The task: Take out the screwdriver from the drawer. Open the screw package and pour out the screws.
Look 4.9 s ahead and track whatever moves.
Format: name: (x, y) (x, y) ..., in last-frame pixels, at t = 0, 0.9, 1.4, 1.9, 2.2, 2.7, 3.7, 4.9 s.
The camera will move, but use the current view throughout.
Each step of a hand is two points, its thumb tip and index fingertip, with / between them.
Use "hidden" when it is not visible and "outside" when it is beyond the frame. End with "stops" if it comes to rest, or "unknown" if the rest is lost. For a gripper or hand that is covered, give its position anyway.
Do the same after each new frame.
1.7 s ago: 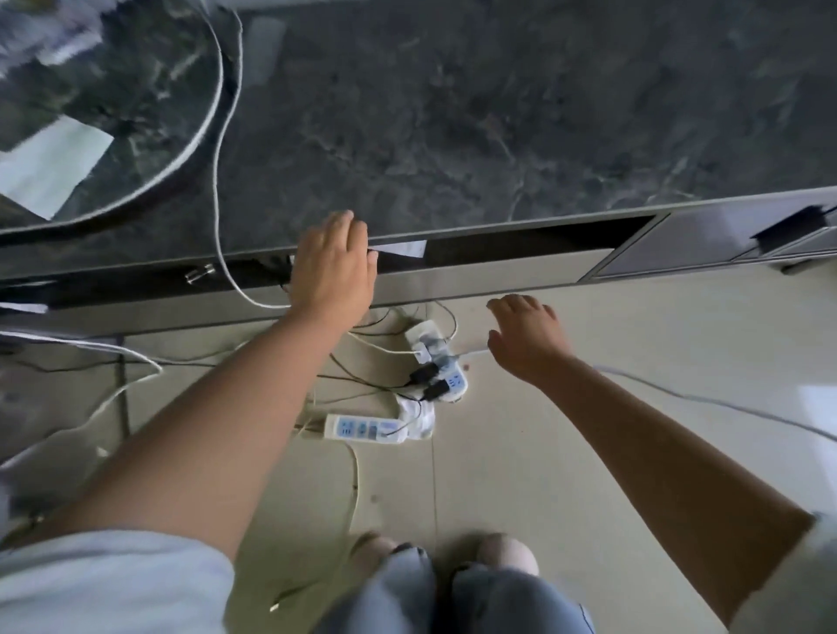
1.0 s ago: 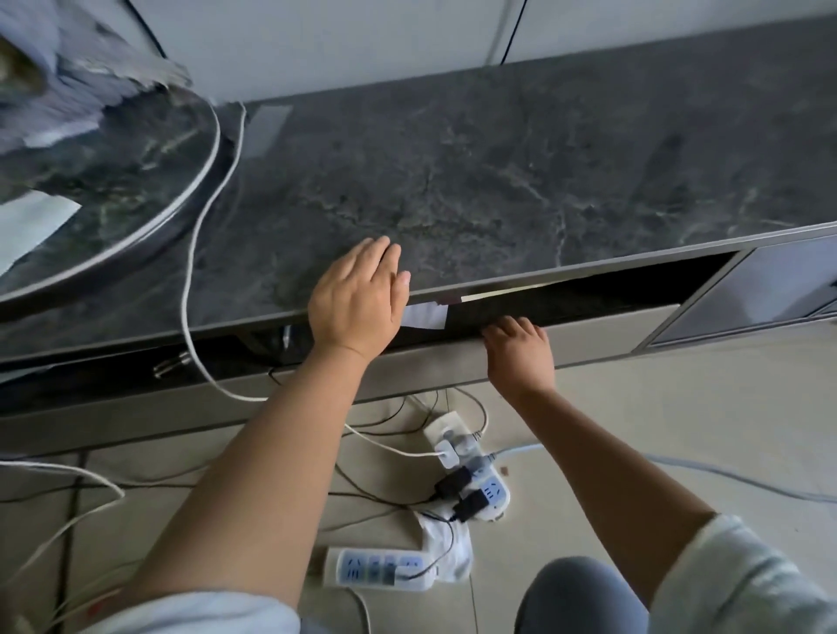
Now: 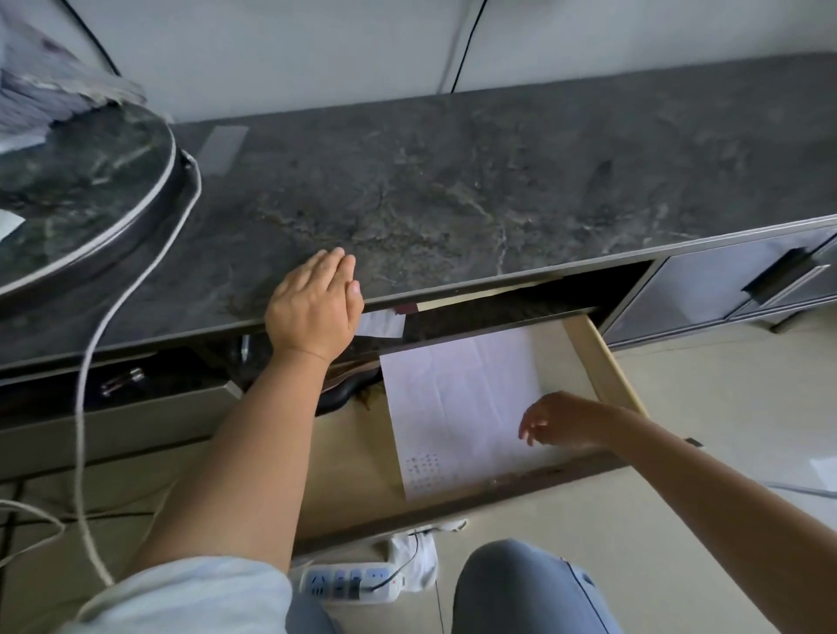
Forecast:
wooden drawer with grey front: (458, 425) (458, 425) (460, 431) (443, 399) (441, 374) (432, 362) (399, 337) hidden
clear-handled screwdriver: hidden hidden (509, 503) (486, 436) (465, 420) (449, 388) (422, 560) hidden
left hand: (347, 277)/(341, 269) (347, 275)/(343, 263) (351, 275)/(342, 257) (349, 278)/(343, 267) (348, 274)/(341, 261) (349, 272)/(345, 262) (227, 608)/(206, 568) unknown
right hand: (529, 424)/(517, 433) (517, 467)/(517, 467) (507, 493)/(519, 480) (502, 482)/(504, 461) (459, 409)/(463, 402) (449, 387)/(460, 371) (421, 567)/(440, 560) unknown

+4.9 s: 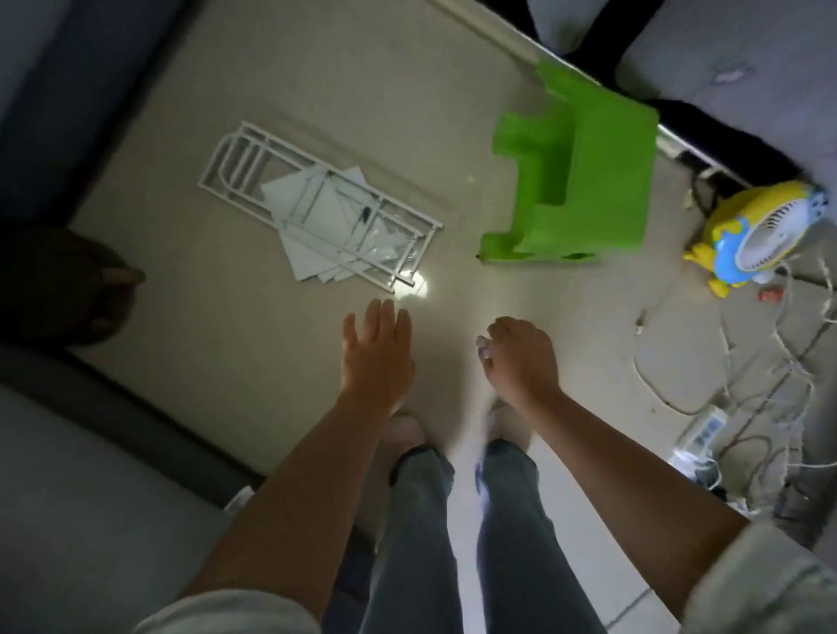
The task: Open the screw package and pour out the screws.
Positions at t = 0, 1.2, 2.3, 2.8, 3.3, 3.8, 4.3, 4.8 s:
clear-handled screwdriver: (485, 350) outside (192, 74) (280, 168) (275, 194) (287, 211) (298, 240) (293, 243)
pair of white metal rack frames: (320, 207) (320, 207) (320, 207) (320, 207) (329, 195) (332, 209) (337, 213) (342, 222)
left hand: (394, 398)/(384, 346) (130, 68)/(135, 74) (217, 53)/(229, 54) (326, 111)/(339, 115) (326, 157)/(338, 157) (316, 173)/(334, 163) (350, 170)/(357, 176) (346, 195)/(372, 195)
right hand: (490, 347)/(498, 363) (247, 71)/(264, 90) (236, 149)/(235, 166) (314, 221)/(314, 230) (299, 226)/(323, 217) (306, 239)/(312, 239) (305, 233)/(310, 236) (278, 231)/(293, 234)

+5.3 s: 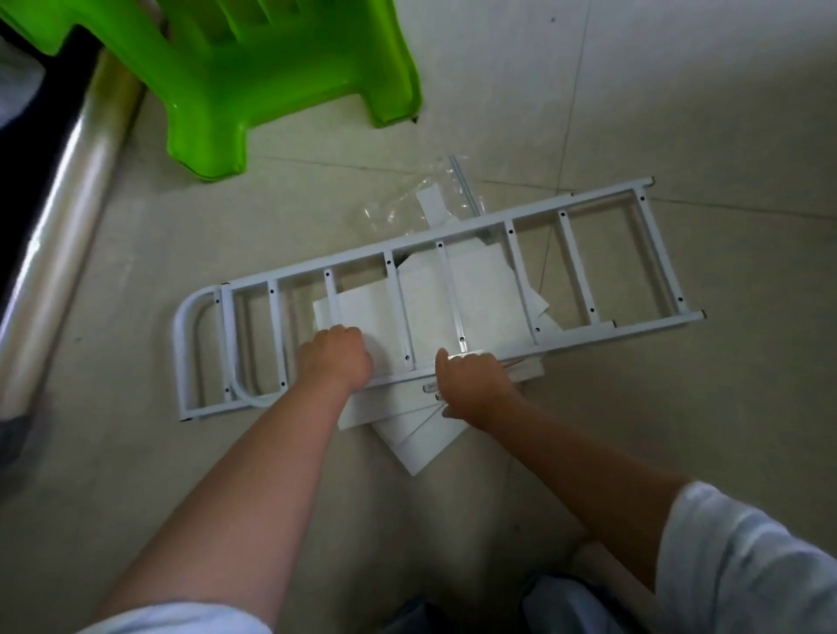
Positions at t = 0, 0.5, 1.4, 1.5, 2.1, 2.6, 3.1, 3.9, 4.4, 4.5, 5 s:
clear-handled screwdriver: (438, 387) (531, 295) (688, 353) (705, 360) (647, 393) (634, 413) stops
pair of white metal rack frames: (432, 303) (429, 301) (420, 285) (420, 285) (420, 285) (380, 319) (396, 316) (407, 277) (570, 184) (658, 182) (812, 199)
left hand: (355, 348)/(348, 340) (384, 233)/(373, 224) (519, 300)/(534, 276) (525, 308)/(543, 271) (500, 357)/(519, 317) (467, 380)/(485, 322) (379, 392)/(398, 360) (338, 317)/(358, 308) (463, 215)/(490, 216) (516, 199)/(542, 201) (532, 247)/(541, 228)
right hand: (438, 404)/(446, 344) (537, 286)/(533, 279) (689, 316)/(700, 309) (692, 374)/(717, 371) (625, 419)/(602, 426) (607, 308)/(615, 281) (509, 359)/(491, 338) (489, 307)/(495, 300) (649, 279)/(670, 278) (709, 304)/(728, 284) (753, 286)/(761, 275)

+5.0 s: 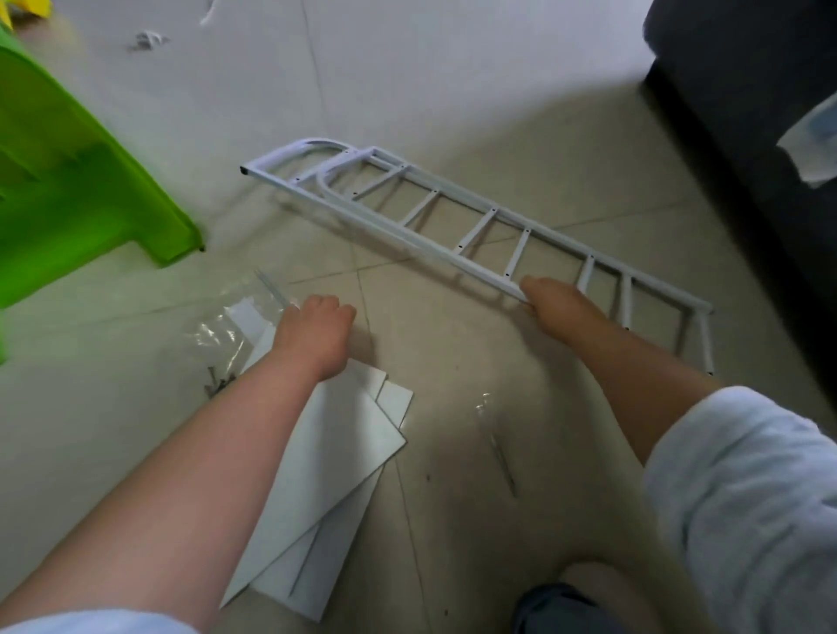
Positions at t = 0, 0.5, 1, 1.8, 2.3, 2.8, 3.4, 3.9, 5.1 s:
pair of white metal rack frames: (490, 242) (423, 203) (402, 200) stops
stack of white shelf boards: (320, 464) (320, 464) (320, 464) (324, 489) (329, 487) (350, 501) (340, 500) (260, 313) (270, 305)
left hand: (340, 333)/(345, 312) (296, 367)/(295, 343) (264, 452)/(250, 401) (286, 434)/(256, 438) (289, 420)/(265, 417) (306, 438)/(272, 431) (291, 392)/(264, 415) (188, 261)/(125, 260) (197, 314)/(141, 243)
right hand: (519, 299)/(522, 288) (449, 268)/(438, 244) (366, 321)/(368, 317) (376, 406)/(416, 386) (387, 403)/(405, 405) (397, 407)/(413, 407) (377, 397)/(388, 398) (320, 183)/(339, 207) (291, 280)/(320, 194)

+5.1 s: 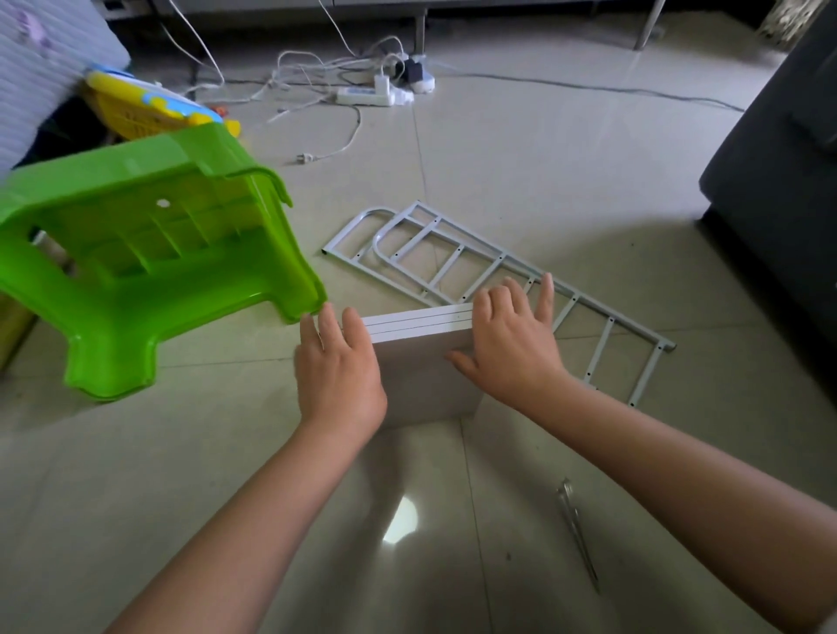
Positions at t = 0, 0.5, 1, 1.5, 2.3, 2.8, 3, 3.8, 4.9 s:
stack of white shelf boards: (421, 363) (426, 373) (787, 370) (789, 444) (752, 454) (703, 440) stops
left hand: (364, 363)/(340, 305) (396, 378)/(373, 334) (729, 322)/(736, 313) (746, 444)/(762, 445) (640, 488)/(619, 495) (394, 427)/(399, 407) (295, 460)/(298, 439) (391, 485)/(398, 467) (296, 485)/(286, 466)
right hand: (443, 345)/(473, 285) (452, 372)/(456, 320) (808, 392)/outside (817, 546)/outside (741, 560)/(736, 561) (537, 473)/(528, 456) (436, 460)/(426, 452) (568, 535)/(576, 516) (472, 412)/(472, 396)

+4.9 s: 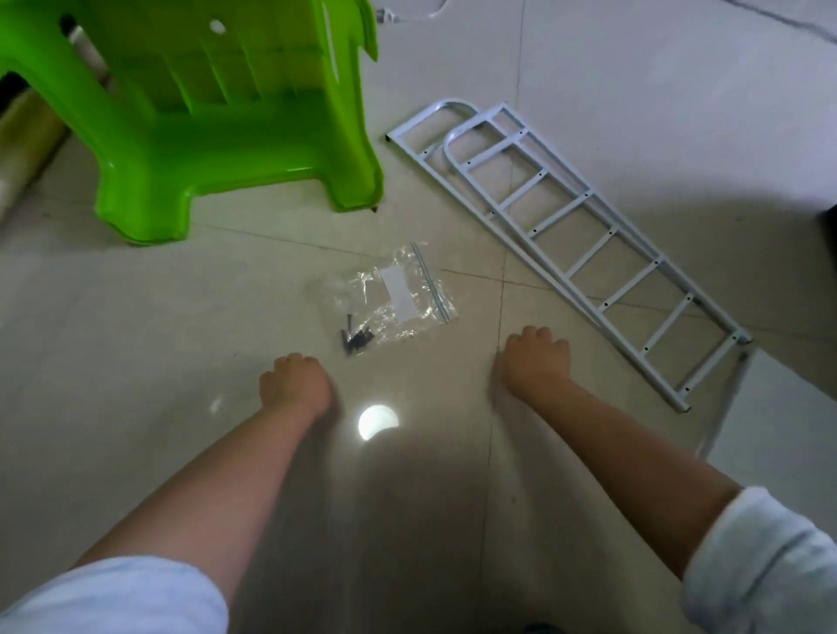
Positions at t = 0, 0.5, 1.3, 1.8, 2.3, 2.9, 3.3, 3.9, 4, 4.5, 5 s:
clear zip bag of screws: (390, 301) (387, 296) (385, 299) (363, 294) (370, 298) (407, 339) (407, 304) (428, 297) (427, 299) (425, 275) (433, 318)
left hand: (319, 378)/(310, 357) (324, 445)/(292, 360) (322, 444)/(288, 359) (319, 442)/(284, 362) (317, 266)/(333, 307) (393, 294)/(396, 300) (385, 237)/(381, 256) (371, 228)/(374, 251) (372, 236)/(377, 258) (381, 227)/(381, 259) (390, 236)/(396, 268)
right hand: (515, 353)/(516, 336) (429, 327)/(438, 317) (430, 328)/(436, 312) (433, 300)/(434, 318) (410, 286)/(401, 298) (406, 307)/(413, 315) (410, 285)/(408, 297) (397, 246)/(404, 265) (395, 255)/(409, 279) (426, 210)/(444, 246) (418, 261)/(420, 273)

